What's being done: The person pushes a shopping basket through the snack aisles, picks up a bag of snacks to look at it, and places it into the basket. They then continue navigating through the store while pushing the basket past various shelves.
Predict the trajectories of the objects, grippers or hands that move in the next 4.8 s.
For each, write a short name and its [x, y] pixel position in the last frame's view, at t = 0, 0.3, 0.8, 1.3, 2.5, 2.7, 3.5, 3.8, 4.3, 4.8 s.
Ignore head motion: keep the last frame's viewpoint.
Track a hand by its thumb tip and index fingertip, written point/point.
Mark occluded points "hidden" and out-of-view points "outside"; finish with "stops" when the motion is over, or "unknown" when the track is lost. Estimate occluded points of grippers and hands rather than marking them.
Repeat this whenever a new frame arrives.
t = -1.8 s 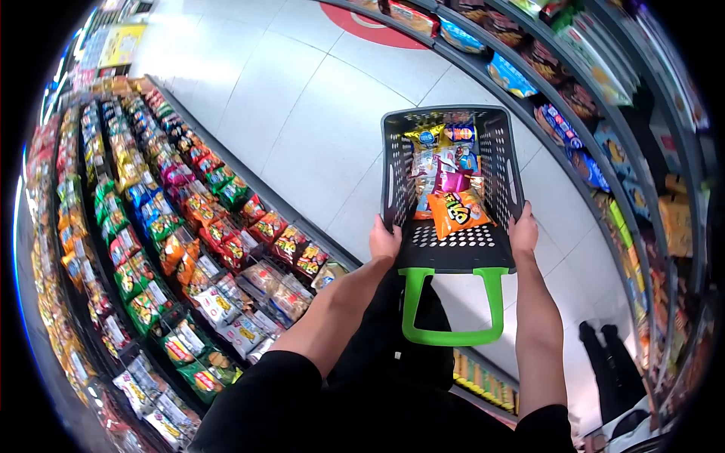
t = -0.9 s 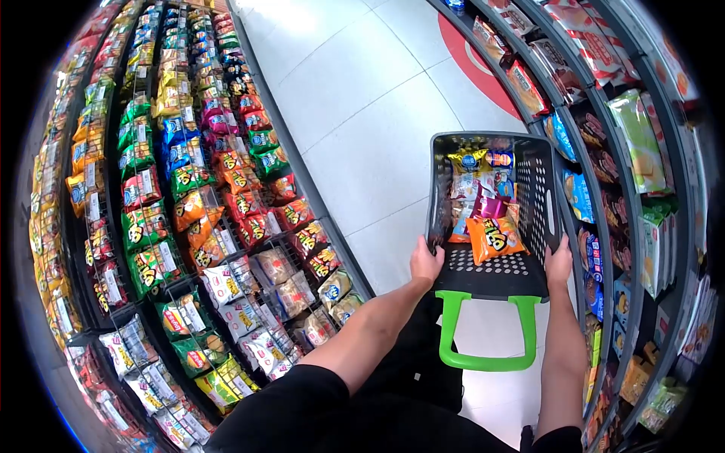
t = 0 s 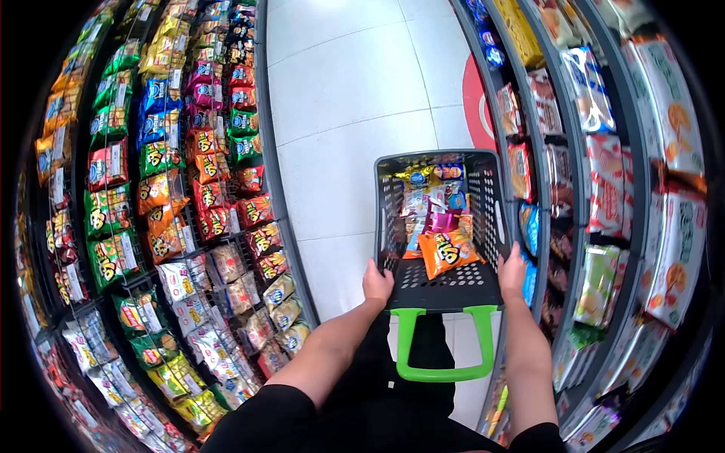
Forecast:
black shopping basket with green handle: [439, 229] [433, 188] [419, 124] [403, 64] outside outside outside outside outside outside
left hand: [386, 270]/[375, 259] [381, 235]/[371, 229] [368, 167]/[359, 163] [354, 101]/[346, 99] [313, 12]/[307, 12] [310, 3]/[305, 3] outside outside outside outside
right hand: [503, 258]/[516, 242] [501, 208]/[510, 191] [489, 139]/[497, 120] [471, 74]/[477, 57] outside outside outside outside outside outside

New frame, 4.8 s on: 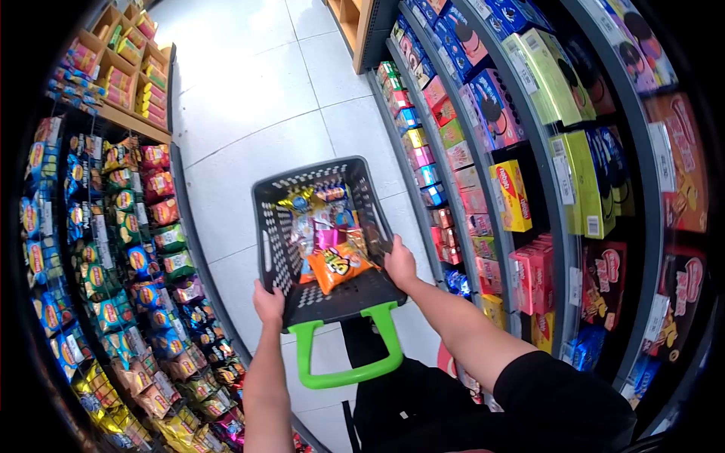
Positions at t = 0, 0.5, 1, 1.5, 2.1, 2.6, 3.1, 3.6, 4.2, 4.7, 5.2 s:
black shopping basket with green handle: [324, 241] [311, 176] [296, 128] [261, 101] [236, 108] [232, 112] [217, 128] [207, 154] [205, 190] [202, 240] [210, 271]
left hand: [274, 288]/[264, 283] [258, 221]/[248, 219] [250, 174]/[240, 175] [240, 155]/[231, 159] [249, 157]/[238, 167] [251, 155]/[243, 168] [257, 150]/[253, 162] [255, 142]/[258, 151] [247, 161]/[254, 170] [238, 210]/[247, 219] [237, 238]/[247, 245]
right hand: [387, 254]/[395, 237] [375, 190]/[385, 174] [359, 129]/[365, 116] [318, 75]/[315, 65] [270, 61]/[264, 57] [259, 64]/[253, 61] [226, 80]/[215, 81] [187, 123]/[179, 130] [173, 162]/[165, 173] [170, 218]/[162, 232] [174, 253]/[170, 265]

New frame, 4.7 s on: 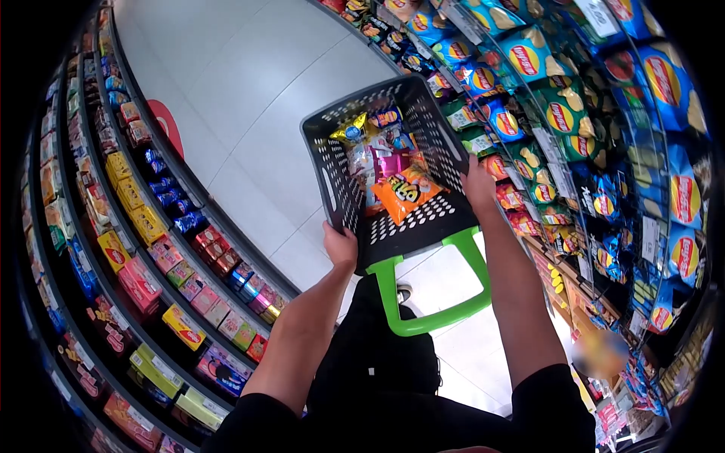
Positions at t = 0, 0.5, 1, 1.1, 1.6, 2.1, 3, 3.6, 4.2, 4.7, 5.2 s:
black shopping basket with green handle: [392, 170] [367, 137] [324, 92] [315, 86] [279, 49] [260, 23] outside outside outside outside outside
left hand: [344, 228]/[332, 222] [330, 202]/[317, 198] [295, 161]/[284, 161] [288, 154]/[277, 156] [248, 109]/[238, 111] [228, 70]/[221, 74] [195, 32]/[189, 36] [182, 16]/[178, 20] [181, 15]/[178, 17] [185, 22]/[182, 25] [194, 34]/[190, 37]
right hand: [462, 176]/[472, 154] [443, 132]/[448, 112] [396, 72]/[399, 57] [387, 64]/[389, 49] [340, 23]/[342, 9] outside outside outside outside outside outside

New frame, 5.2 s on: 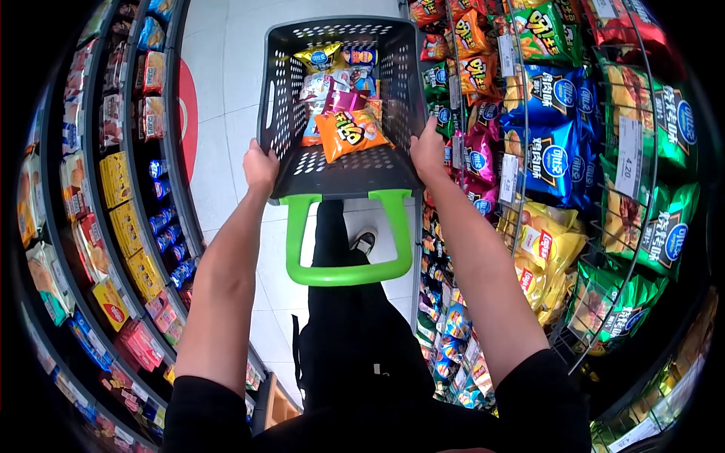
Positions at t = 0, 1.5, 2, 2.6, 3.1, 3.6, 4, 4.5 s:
black shopping basket with green handle: [343, 111] [339, 185] [338, 206] [343, 251] [346, 272] [347, 303] [351, 320] [353, 337]
left hand: [269, 151]/[262, 148] [269, 223]/[262, 219] [275, 237]/[267, 232] [285, 277]/[278, 273] [287, 293]/[281, 290] [296, 323]/[290, 320] [305, 343]/[299, 341] [309, 354]/[303, 352]
right hand: [416, 138]/[430, 123] [416, 210]/[423, 193] [410, 225]/[423, 211] [410, 268]/[421, 258] [406, 288]/[420, 279] [405, 314]/[416, 305] [402, 331]/[413, 324] [402, 345]/[411, 340]

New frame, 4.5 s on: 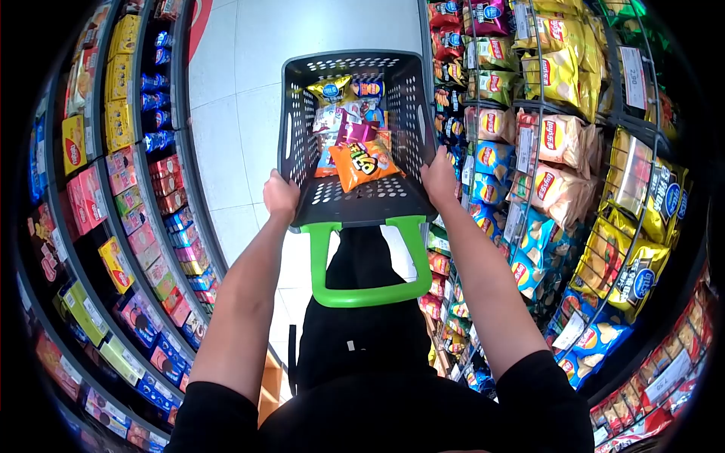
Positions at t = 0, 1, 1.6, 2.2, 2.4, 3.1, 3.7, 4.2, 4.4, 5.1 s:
black shopping basket with green handle: [358, 140] [356, 114] [349, 45] outside outside outside outside hidden hidden hidden
left hand: [290, 181]/[281, 180] [288, 158]/[279, 157] [279, 92]/[269, 92] [275, 27]/[266, 28] outside outside outside unknown
right hand: [428, 166]/[439, 154] [429, 141]/[442, 124] [427, 64]/[437, 52] [417, 12]/[428, 1] outside outside outside unknown

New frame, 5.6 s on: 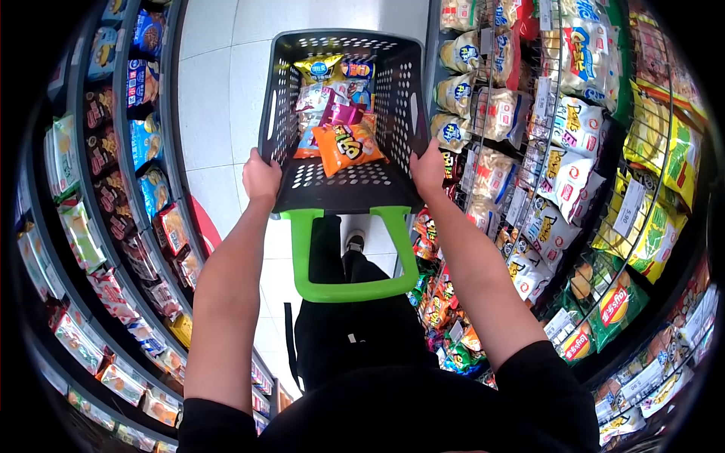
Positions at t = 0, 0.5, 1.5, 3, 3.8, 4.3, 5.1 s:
black shopping basket with green handle: [344, 123] [341, 102] [290, 123] [211, 166] [204, 201] [197, 223] [202, 259]
left hand: [271, 161]/[261, 156] [271, 151]/[260, 149] [304, 198]/[297, 206] [273, 198]/[276, 209] [268, 213]/[277, 224] [242, 223]/[251, 230] [226, 262]/[233, 262]
right hand: [417, 152]/[430, 140] [416, 121]/[429, 107] [354, 61]/[342, 41] [196, 93]/[187, 93] [171, 150]/[161, 154] [159, 187]/[153, 192] [170, 235]/[166, 235]

